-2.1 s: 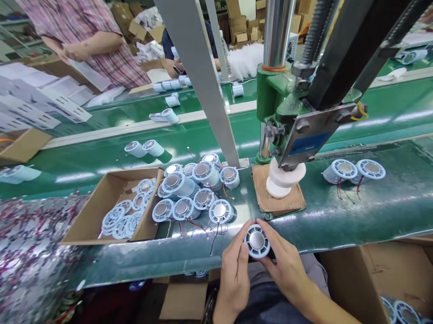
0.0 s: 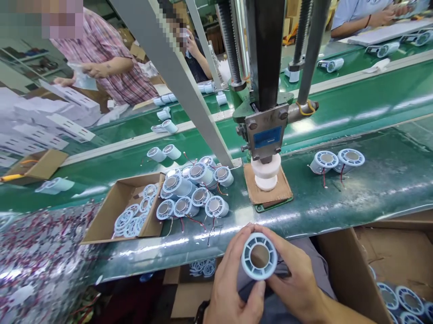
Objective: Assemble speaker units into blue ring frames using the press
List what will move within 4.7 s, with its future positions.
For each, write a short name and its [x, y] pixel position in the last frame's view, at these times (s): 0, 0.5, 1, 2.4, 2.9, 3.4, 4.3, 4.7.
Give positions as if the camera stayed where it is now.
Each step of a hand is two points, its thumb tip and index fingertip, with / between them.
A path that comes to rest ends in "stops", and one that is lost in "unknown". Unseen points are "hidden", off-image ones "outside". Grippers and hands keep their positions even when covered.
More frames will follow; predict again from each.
blue speaker unit with wires: [259, 258] [251, 228] [252, 228] [256, 223] [252, 223] [253, 223] [267, 224] [267, 224]
blue spoked ring frame: [259, 256] [250, 226] [251, 225] [195, 266] hidden hidden hidden hidden
blue spoked ring frame: hidden hidden hidden hidden [132, 210] [151, 213] [251, 259] [255, 258]
left hand: [257, 274]/[248, 233] [257, 237]/[248, 213] [245, 229]/[246, 212] [204, 259]/[200, 254] [135, 189]/[130, 185] [150, 208]/[160, 202] [249, 275]/[213, 238] [260, 293]/[243, 236]
right hand: [261, 257]/[258, 230] [263, 236]/[250, 212] [259, 233]/[249, 211] [255, 230]/[252, 211] [252, 230]/[245, 214] [257, 230]/[246, 214] [268, 254]/[260, 226] [260, 256]/[252, 230]

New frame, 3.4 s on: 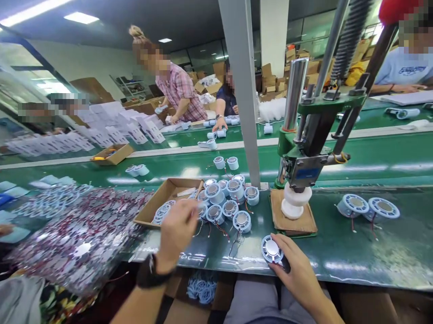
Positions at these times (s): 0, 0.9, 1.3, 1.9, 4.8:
blue speaker unit with wires: [273, 249] [286, 255] stops
blue spoked ring frame: [199, 211] [278, 275] [279, 278] [272, 275] [243, 248]
left hand: [201, 206]/[205, 204] [273, 292]/[252, 242] [282, 313]/[269, 254] [274, 303]/[263, 257] [239, 256]/[242, 239]
right hand: [277, 257]/[269, 237] [293, 277]/[286, 249] [287, 274]/[275, 252] [298, 273]/[280, 245] unknown

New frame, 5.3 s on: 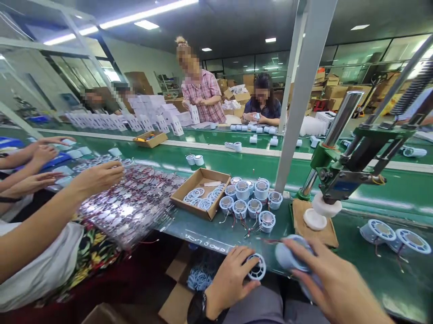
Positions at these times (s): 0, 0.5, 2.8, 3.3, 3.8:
blue spoked ring frame: [255, 266] hidden [316, 276] [301, 267] [298, 268]
right hand: [298, 264]/[281, 241] [222, 228]/[216, 220] [326, 283]/[305, 259] [314, 277]/[303, 255] [331, 270]/[322, 249]

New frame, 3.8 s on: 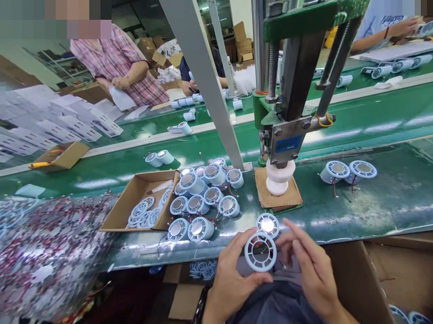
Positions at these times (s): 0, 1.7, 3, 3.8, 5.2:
blue speaker unit with wires: [267, 226] [267, 226] [267, 226] [267, 226] [292, 227]
blue spoked ring frame: [260, 252] [194, 275] hidden [245, 238] [252, 247]
blue speaker unit with wires: [166, 157] [166, 157] [184, 147] [237, 212] [236, 208]
left hand: [272, 280]/[257, 230] [198, 277]/[195, 262] [192, 139]/[188, 135] [239, 253]/[253, 235] [228, 246]/[242, 241]
right hand: [293, 239]/[282, 222] [287, 222]/[286, 214] unknown

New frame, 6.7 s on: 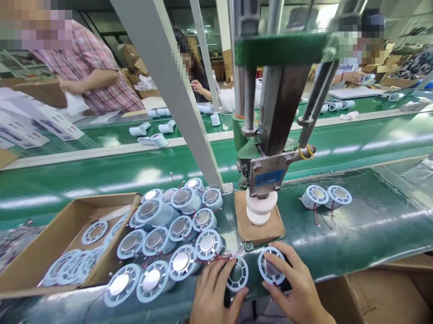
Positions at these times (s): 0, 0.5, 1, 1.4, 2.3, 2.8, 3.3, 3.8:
blue speaker unit with wires: [272, 265] [255, 297] outside outside outside outside outside [240, 224]
blue spoked ring frame: [236, 274] outside outside outside outside outside outside [242, 224]
left hand: [237, 283]/[233, 262] outside/[217, 292] outside/[225, 292] outside/[218, 288] outside/[208, 291] outside/[237, 287] outside [253, 207]/[249, 201]
right hand: [273, 274]/[265, 257] [255, 303]/[266, 265] outside/[287, 299] outside/[292, 290] outside outside/[251, 317] outside unknown

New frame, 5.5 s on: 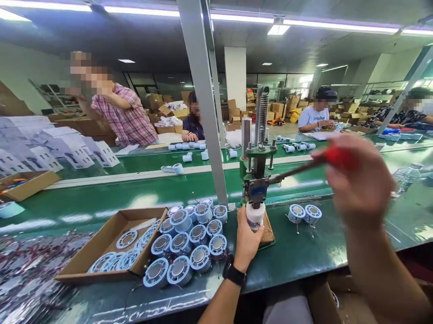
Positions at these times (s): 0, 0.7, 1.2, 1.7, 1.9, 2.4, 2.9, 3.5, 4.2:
blue speaker unit with wires: [255, 221] [259, 215] [288, 216] stops
blue spoked ring frame: [255, 218] [259, 213] [289, 214] stops
blue spoked ring frame: [127, 239] [125, 239] [161, 272] [228, 291] [228, 300] [227, 304] [220, 317] [214, 308] [203, 314]
left hand: [260, 227]/[248, 206] [134, 224]/[129, 221] [162, 261]/[170, 263] [223, 306]/[209, 273] [230, 313]/[215, 278] [226, 322]/[215, 280] [207, 283]/[220, 293] [217, 316]/[206, 284] [205, 320]/[190, 284]
right hand: [315, 175]/[318, 156] [253, 214]/[266, 196] [273, 239]/[266, 227] [233, 274]/[230, 263] [234, 280]/[226, 271] [235, 281]/[227, 277] [222, 304]/[223, 296] [223, 294]/[216, 282] [224, 257]/[215, 250]

